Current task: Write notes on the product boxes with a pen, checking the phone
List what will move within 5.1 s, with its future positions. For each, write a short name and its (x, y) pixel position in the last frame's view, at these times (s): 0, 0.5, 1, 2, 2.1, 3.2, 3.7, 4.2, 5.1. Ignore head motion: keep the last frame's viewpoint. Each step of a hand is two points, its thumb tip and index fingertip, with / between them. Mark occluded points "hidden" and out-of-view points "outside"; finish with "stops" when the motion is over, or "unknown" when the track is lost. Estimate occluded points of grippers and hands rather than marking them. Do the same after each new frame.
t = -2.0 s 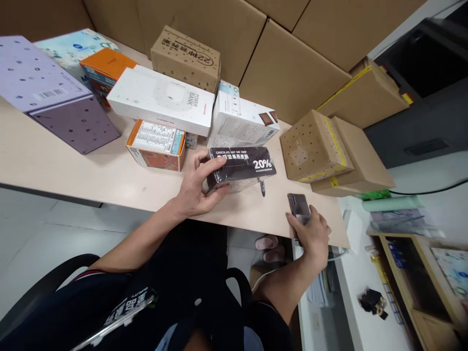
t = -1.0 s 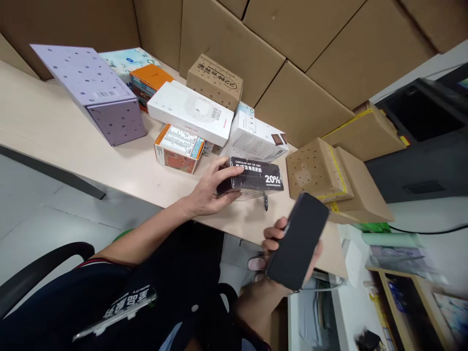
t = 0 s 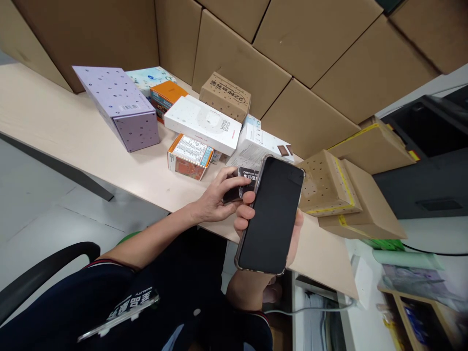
dark brown 20% cookie box: (246, 181) (259, 186) (259, 186) (265, 203) (325, 197) (307, 177) stops
smartphone: (270, 215) (309, 236) (316, 249) (306, 249) stops
white Super Meal box: (263, 146) (263, 146) (263, 146) (263, 146) (263, 146) (257, 156) (250, 191) (250, 184) (262, 179)
left hand: (244, 209)/(250, 181) (245, 202)/(250, 180) (246, 202)/(251, 179) (235, 190)/(234, 156) (241, 191)/(241, 160) (234, 193)/(245, 188) (232, 186)/(236, 175) (236, 193)/(239, 177) (232, 211)/(240, 188)
right hand: (293, 201)/(253, 192) (339, 233)/(298, 204) (307, 250)/(323, 243) (282, 233)/(303, 212) (327, 230)/(359, 219) (266, 169)/(267, 139) (260, 211)/(262, 198) (267, 205)/(267, 192) unknown

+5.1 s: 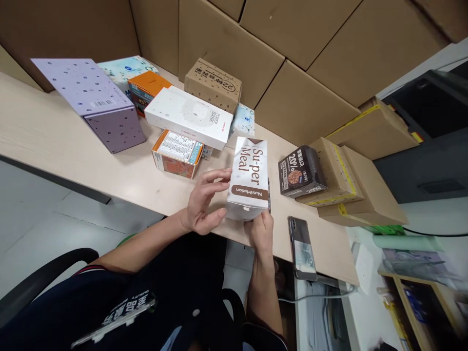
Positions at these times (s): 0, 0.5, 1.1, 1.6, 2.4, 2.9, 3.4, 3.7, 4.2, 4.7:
smartphone: (302, 248) (302, 248) (302, 248) (302, 248) (302, 248) (302, 248) (302, 248) (302, 248) (302, 248) (296, 233)
black pen: hidden hidden (299, 194) (316, 191) (301, 183) (302, 183) (315, 193) hidden hidden hidden
left hand: (223, 211)/(230, 186) (232, 211)/(243, 197) (236, 210)/(252, 202) (238, 213)/(249, 204) (242, 214)/(254, 199) stops

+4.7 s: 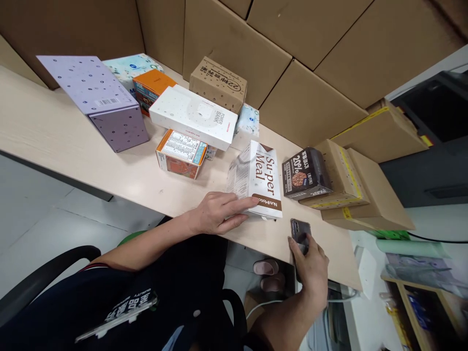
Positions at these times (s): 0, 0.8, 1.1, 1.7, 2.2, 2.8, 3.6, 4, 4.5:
smartphone: (301, 237) (320, 257) (315, 256) (280, 247) (275, 234) (345, 255) (307, 238) (311, 252) (311, 252)
white Super Meal box: (257, 179) (258, 181) (258, 180) (252, 173) (250, 171) (255, 179) (256, 179) (253, 177) (278, 153)
left hand: (245, 217)/(257, 201) (246, 218)/(257, 201) (246, 217)/(257, 202) (244, 218)/(255, 203) (245, 219)/(252, 205) (245, 218)/(258, 200) (245, 217)/(259, 200) (242, 215)/(246, 180) (239, 207)/(249, 181)
right hand: (292, 237)/(306, 235) (343, 256)/(325, 226) (336, 246)/(300, 226) (306, 217)/(262, 213) (299, 209)/(259, 206) (371, 261)/(332, 217) (300, 232)/(316, 230) (239, 208)/(262, 180) (274, 163)/(292, 149)

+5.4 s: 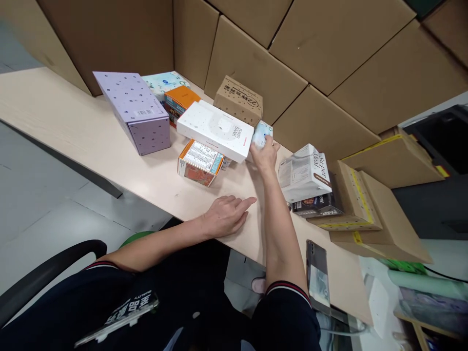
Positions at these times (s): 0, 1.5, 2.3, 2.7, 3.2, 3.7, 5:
black pen: (286, 225) (286, 225) (286, 225) (286, 225) (286, 225) (289, 219) (299, 198)
blue and white tissue pack: (262, 136) (266, 193) (270, 194) (272, 197) (265, 197) (265, 197) (259, 193)
left hand: (245, 211)/(253, 199) (251, 206)/(243, 175) (253, 208)/(247, 174) (252, 211)/(251, 177) (251, 208)/(253, 196) (255, 211)/(254, 201) (258, 219)/(259, 205)
right hand: (251, 144)/(264, 136) (280, 200)/(268, 199) (297, 200)/(278, 194) (312, 202)/(289, 202) (290, 200)/(289, 209) (284, 214)/(290, 224) (274, 190)/(270, 195)

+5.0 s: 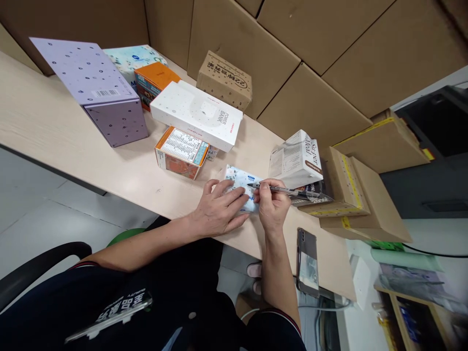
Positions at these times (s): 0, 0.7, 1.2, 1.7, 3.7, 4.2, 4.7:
smartphone: (308, 261) (308, 261) (308, 261) (306, 245) hidden hidden (250, 242)
black pen: (287, 190) (290, 192) (280, 227) (270, 222) stops
left hand: (247, 213)/(247, 197) (242, 210)/(249, 198) (234, 206)/(248, 196) (233, 205)/(246, 196) (241, 216)/(250, 197) (241, 216)/(250, 196) (240, 211)/(247, 196)
right hand: (263, 182)/(260, 186) (264, 180)/(261, 186) (275, 212)/(275, 213) (293, 233)/(312, 238) unknown

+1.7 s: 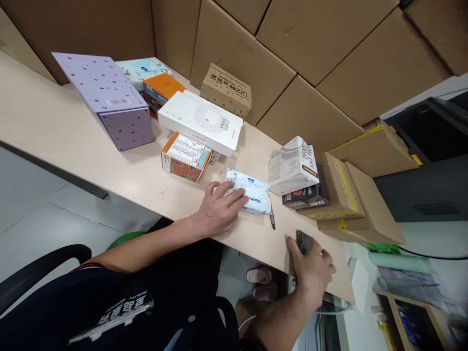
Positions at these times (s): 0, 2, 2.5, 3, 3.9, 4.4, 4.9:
smartphone: (304, 246) hidden hidden (253, 236) (304, 257) (301, 247) hidden
blue and white tissue pack: (249, 191) (241, 183) (241, 181) (242, 182) (249, 194) stops
left hand: (234, 207)/(247, 198) (242, 217)/(251, 199) (242, 217)/(251, 198) (241, 212)/(248, 199) (235, 207)/(246, 198) (232, 205)/(243, 191) (225, 203)/(242, 192)

